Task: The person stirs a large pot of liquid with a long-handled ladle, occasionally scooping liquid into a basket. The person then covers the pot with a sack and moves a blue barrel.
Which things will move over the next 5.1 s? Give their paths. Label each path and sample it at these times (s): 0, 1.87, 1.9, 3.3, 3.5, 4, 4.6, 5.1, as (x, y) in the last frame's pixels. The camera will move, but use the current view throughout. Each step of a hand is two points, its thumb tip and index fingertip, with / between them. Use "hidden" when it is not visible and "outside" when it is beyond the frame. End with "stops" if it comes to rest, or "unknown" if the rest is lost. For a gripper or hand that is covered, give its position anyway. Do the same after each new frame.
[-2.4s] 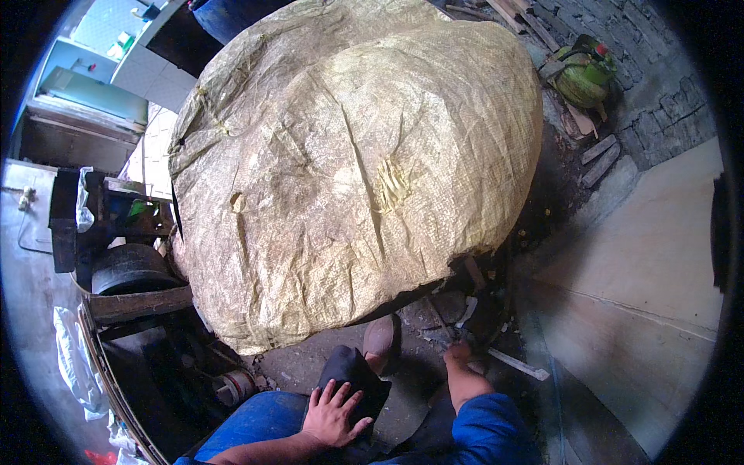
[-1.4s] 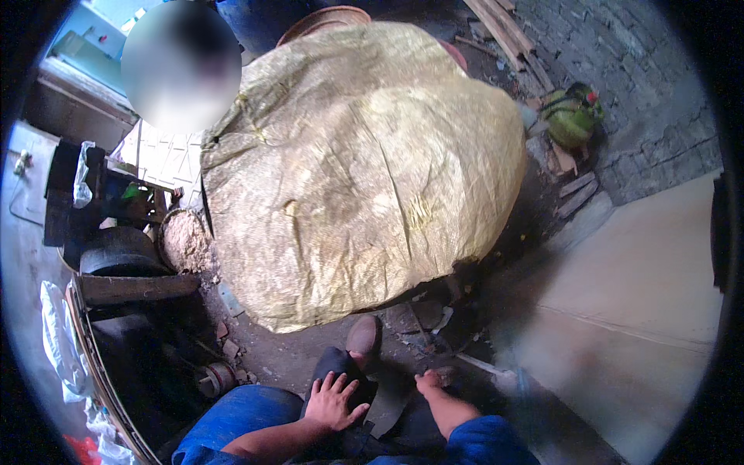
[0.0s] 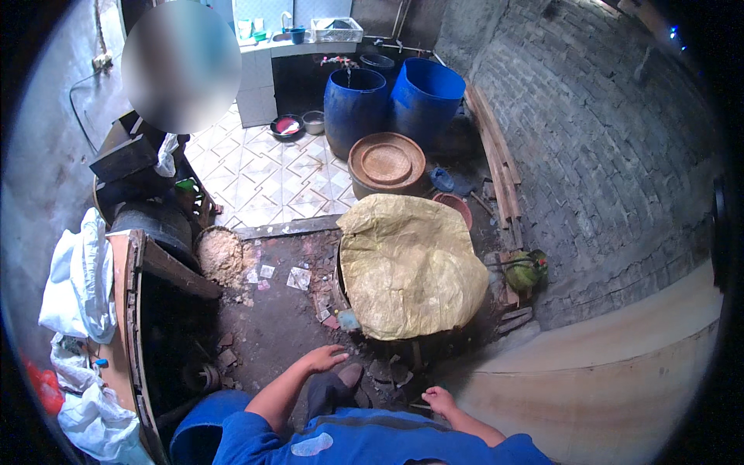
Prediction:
left hand: (347, 357)/(343, 350) (345, 447)/(336, 430) (341, 446)/(332, 430) (339, 458)/(327, 447) (349, 457)/(336, 445) (355, 449)/(342, 439) (355, 449)/(343, 439) unknown
right hand: (422, 395)/(427, 393) (416, 450)/(420, 451) (413, 448)/(419, 449) (399, 419)/(404, 422) (402, 409)/(407, 412) (401, 399)/(403, 404) (400, 392)/(403, 400) (402, 396)/(405, 398)

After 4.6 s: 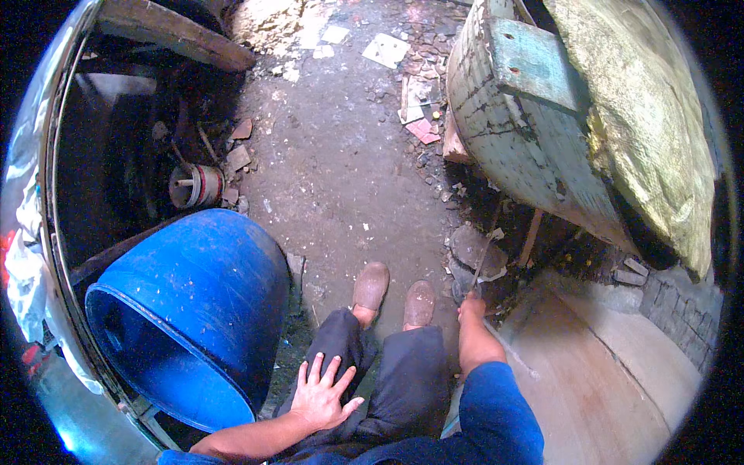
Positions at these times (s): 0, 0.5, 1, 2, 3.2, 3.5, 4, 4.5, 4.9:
right hand: (473, 289)/(470, 301) (471, 293)/(473, 298) (467, 294)/(472, 297) (456, 311)/(468, 310) (505, 371)/(508, 367) (525, 370)/(527, 367) (530, 372)/(529, 370) (533, 359)/(536, 355) (600, 430)/(550, 391)

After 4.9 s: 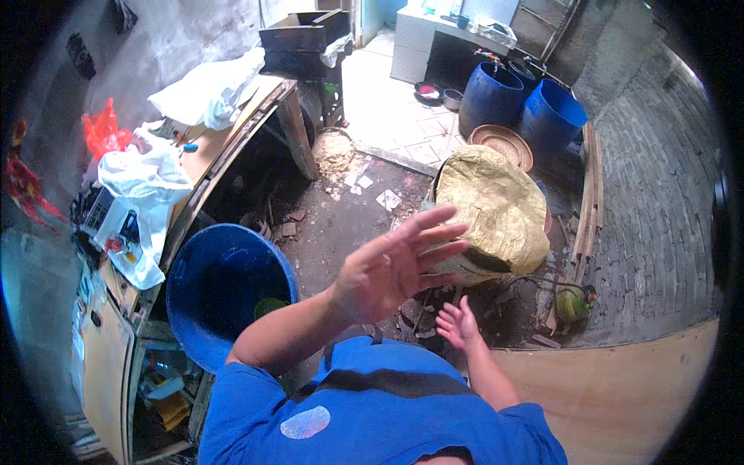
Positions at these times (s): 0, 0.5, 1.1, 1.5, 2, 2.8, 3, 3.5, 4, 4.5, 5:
large blue plastic barrel: (231, 293) (231, 293) (231, 293) (231, 293) (245, 305) (245, 291) (255, 276) (299, 242) (309, 245) (288, 245) (294, 231)
small green plastic basket: (270, 310) (270, 310) (270, 310) (270, 310) (264, 315) (277, 320) (281, 312) (316, 291) (326, 291) (329, 278) (328, 268)
left hand: (407, 225)/(459, 214) (305, 246)/(334, 248) (213, 375)/(221, 384) (221, 372)/(222, 386) (228, 369)/(229, 377) (216, 365)/(215, 367) (214, 346)/(212, 347) (237, 301)/(234, 302) (243, 296)/(236, 299) (237, 308)/(235, 311) (134, 312)/(134, 314)
right hand: (466, 300)/(444, 306) (426, 284)/(432, 270) (403, 293)/(407, 296) (304, 244)/(313, 237) (255, 239)/(261, 226) (275, 216)/(280, 215) (298, 205)/(303, 205) (365, 179)/(369, 182) (383, 194)/(380, 189) (343, 185)/(336, 180) (352, 186)/(347, 180)

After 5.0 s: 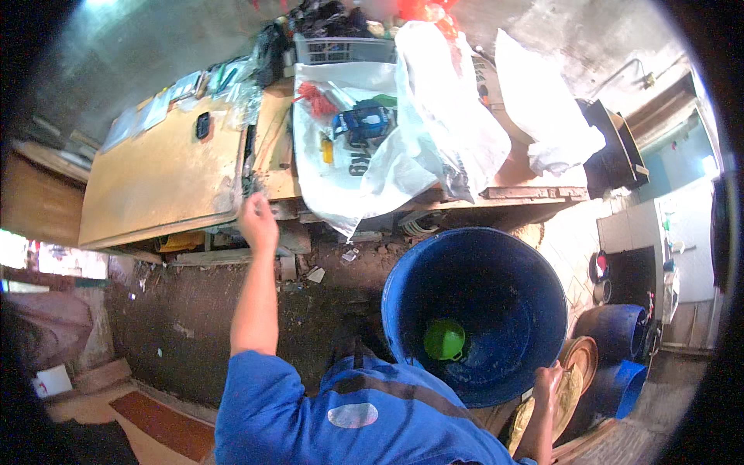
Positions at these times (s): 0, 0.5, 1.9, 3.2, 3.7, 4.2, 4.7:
large blue plastic barrel: (473, 316) (481, 326) (500, 317) (603, 284) (618, 286) (623, 282) (627, 273)
small green plastic basket: (444, 339) (447, 338) (455, 329) (526, 281) (548, 274) (559, 276) (567, 274)
left hand: (265, 200)/(261, 197) (247, 164)/(242, 163) (407, 297)/(405, 290) (571, 240)/(572, 227) (605, 241)/(606, 230) (612, 239)/(613, 230) (612, 237)/(612, 228)
right hand: (541, 368)/(543, 357) (529, 392)/(536, 381) (549, 370)/(552, 368) (615, 354)/(619, 349) (617, 345)/(620, 344) (625, 339)/(627, 339) (633, 333)/(635, 332)

